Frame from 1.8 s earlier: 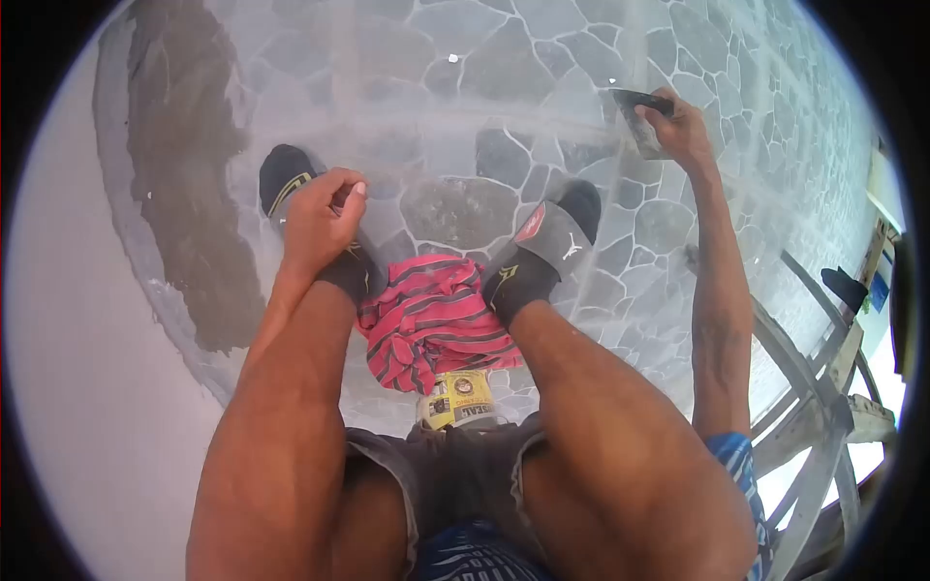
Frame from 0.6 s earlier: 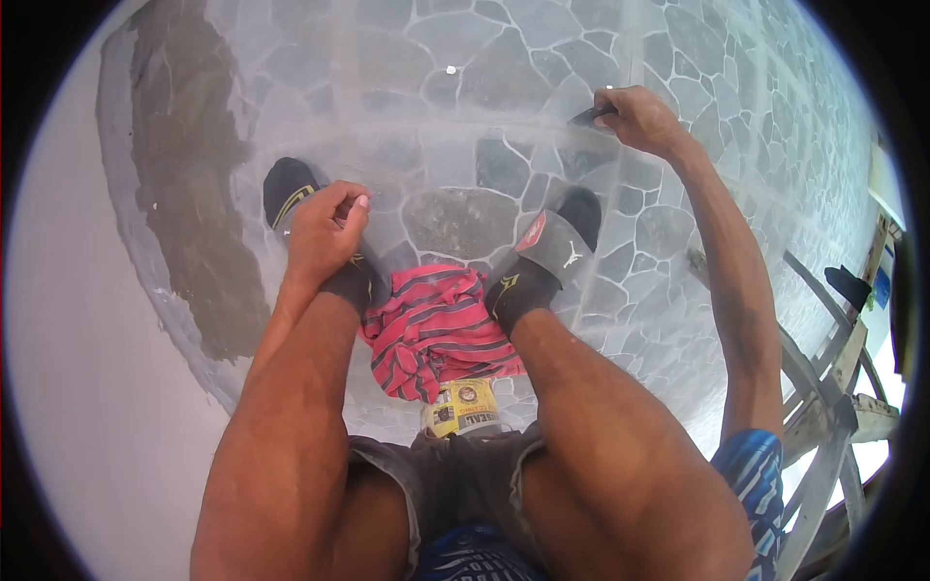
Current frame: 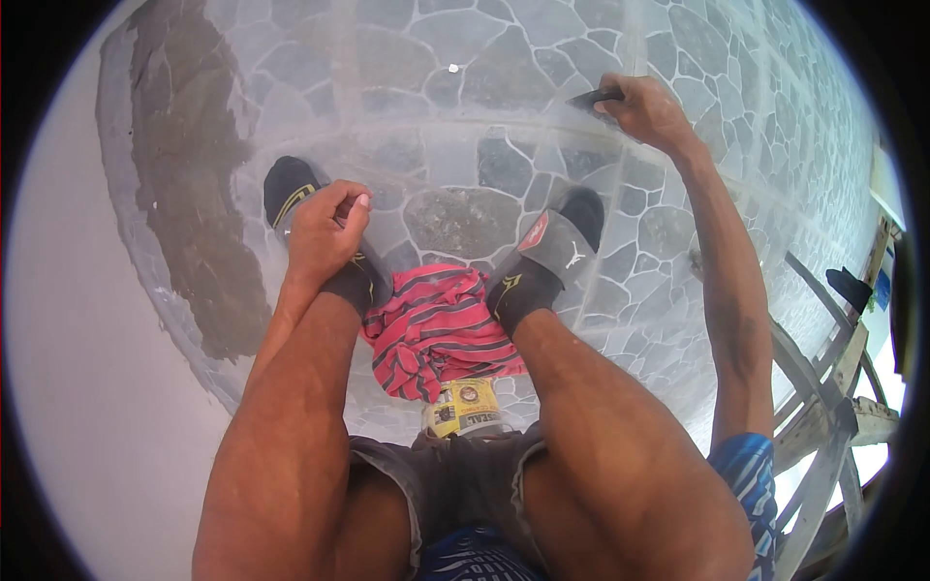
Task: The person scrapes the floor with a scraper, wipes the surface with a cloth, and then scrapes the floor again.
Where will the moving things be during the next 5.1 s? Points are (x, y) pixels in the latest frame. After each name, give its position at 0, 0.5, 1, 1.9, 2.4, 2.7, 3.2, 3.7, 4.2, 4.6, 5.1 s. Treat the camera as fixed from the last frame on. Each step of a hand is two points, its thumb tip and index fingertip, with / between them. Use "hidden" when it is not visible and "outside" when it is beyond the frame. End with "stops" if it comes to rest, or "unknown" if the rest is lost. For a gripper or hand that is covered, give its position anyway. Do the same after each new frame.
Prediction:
metal scraper with black grip: (597, 103) (556, 109) (548, 109) (527, 107) (582, 115) (616, 110) (650, 120) (654, 130) (635, 121) (599, 122) (591, 110)
right hand: (604, 102)/(607, 95) (561, 102)/(560, 91) (560, 103)/(559, 95) (539, 106)/(537, 94) (596, 113)/(598, 104) (623, 112)/(624, 103) (648, 118)/(650, 113) (653, 120)/(654, 116) (635, 117)/(636, 113) (609, 113)/(614, 109) (588, 103)/(594, 99)

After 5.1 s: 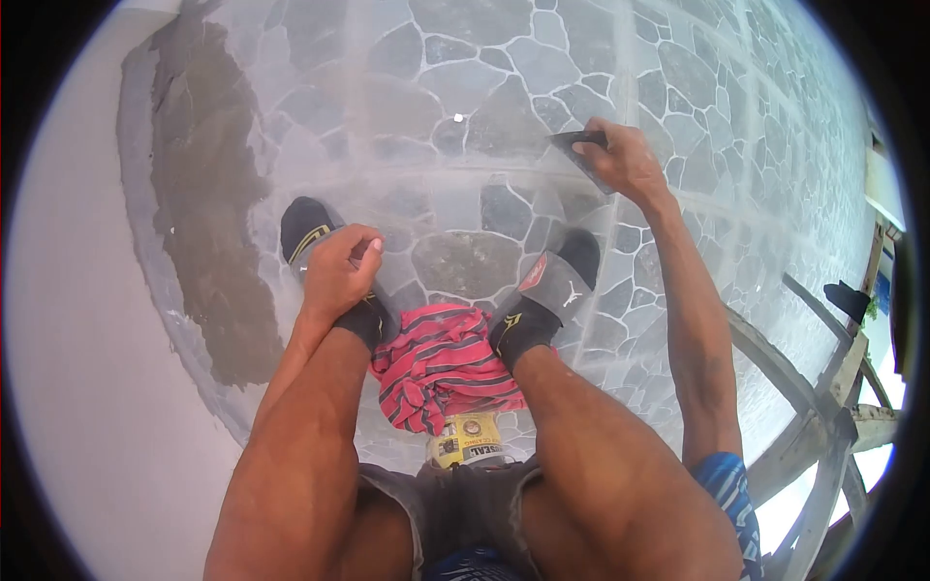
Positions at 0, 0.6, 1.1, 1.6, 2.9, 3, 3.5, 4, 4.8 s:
metal scraper with black grip: (584, 155) (538, 167) (531, 163) (511, 156) (637, 139) (636, 152) (559, 171) (552, 191) (534, 228)
right hand: (581, 149)/(587, 145) (544, 168)/(546, 153) (540, 162)/(546, 153) (518, 150)/(525, 144) (632, 123)/(638, 119) (628, 140)/(634, 135) (568, 166)/(574, 157) (561, 189)/(571, 179) (546, 234)/(544, 224)

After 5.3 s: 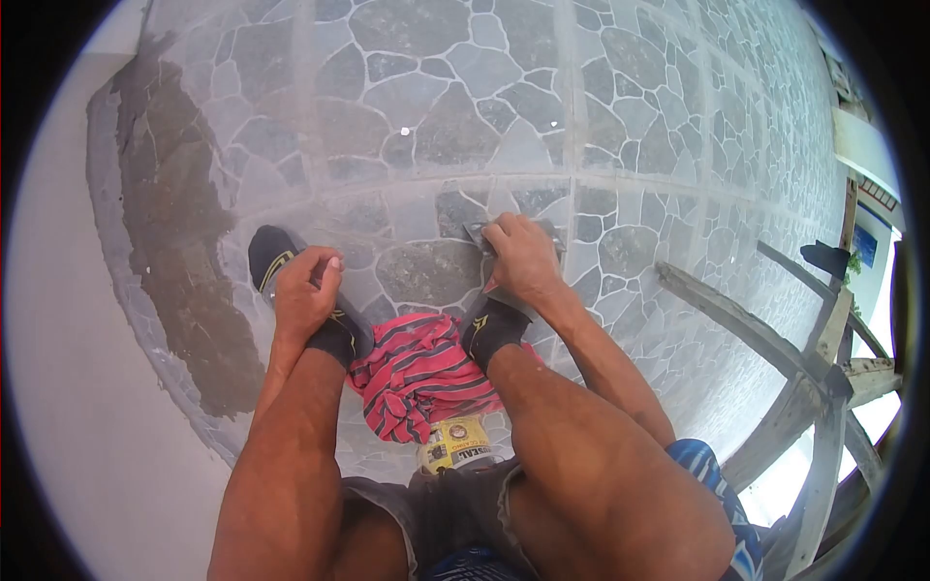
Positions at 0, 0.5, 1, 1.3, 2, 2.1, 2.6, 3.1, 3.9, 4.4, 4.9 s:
right hand: (498, 253)/(494, 240) (499, 256)/(492, 240) (499, 257)/(492, 241) (500, 263)/(488, 234) (497, 263)/(487, 237) (497, 263)/(486, 236) (493, 278)/(485, 234) (494, 275)/(485, 233) stops

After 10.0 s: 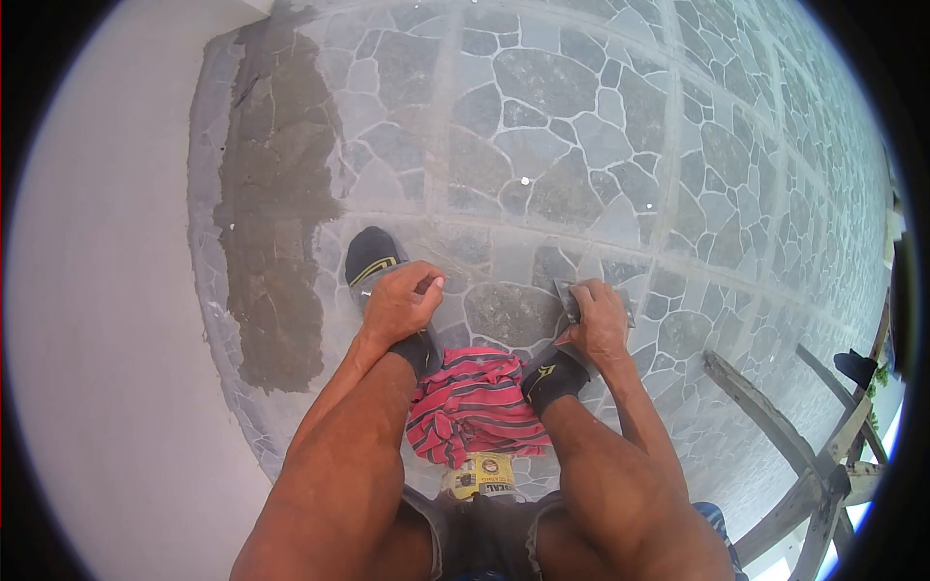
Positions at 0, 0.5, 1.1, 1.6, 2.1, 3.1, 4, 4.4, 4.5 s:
metal scraper with black grip: (586, 302) (586, 302) (586, 303) (586, 303) (586, 302) (586, 302) (519, 296) (456, 328) (442, 312)
right hand: (575, 322)/(576, 294) (571, 325)/(574, 294) (572, 325)/(574, 293) (571, 325)/(574, 293) (571, 327)/(574, 293) (574, 322)/(574, 293) (522, 304)/(528, 296) (457, 323)/(483, 305) (467, 358)/(486, 326)

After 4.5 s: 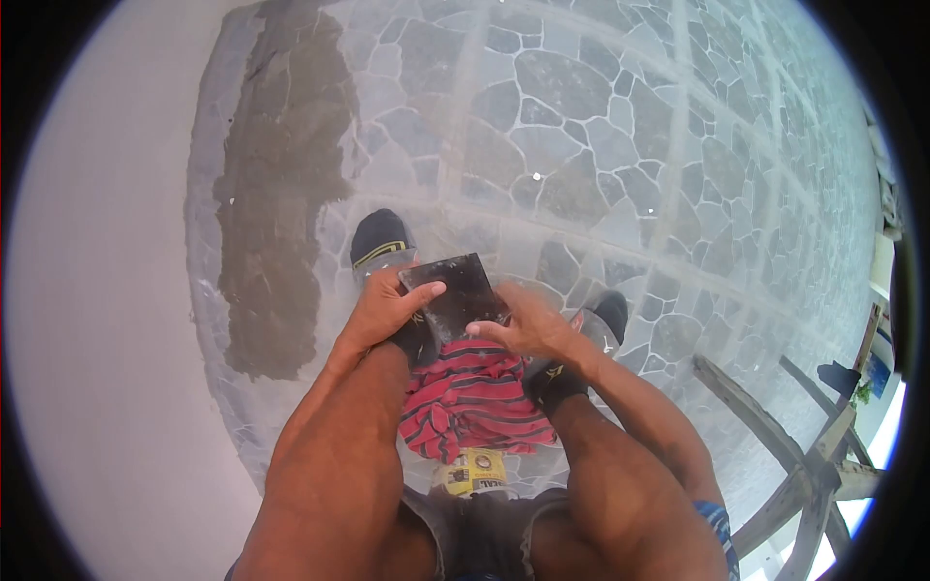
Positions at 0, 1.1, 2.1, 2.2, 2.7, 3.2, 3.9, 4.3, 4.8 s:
metal scraper with black grip: (453, 296) (390, 254) (407, 253) (410, 254) (406, 254) (313, 258) (369, 259) (351, 249) (312, 255)
pink striped cloth: (474, 401) (537, 211) (732, 301) (723, 311) (641, 108) (573, 216) (613, 170) (543, 184) (634, 50)
left hand: (440, 287)/(440, 286) (359, 248)/(367, 228) (378, 244)/(387, 231) (380, 240)/(389, 226) (376, 244)/(384, 229) (278, 255)/(289, 231) (331, 247)/(340, 227) (317, 243)/(322, 222) (274, 253)/(279, 230)
right hand: (476, 344)/(494, 314) (540, 259)/(567, 195) (741, 301)/(742, 307) (732, 299)/(736, 306) (618, 130)/(629, 117) (611, 285)/(606, 226) (653, 105)/(658, 85) (513, 276)/(487, 216) (630, 12)/(653, 15)

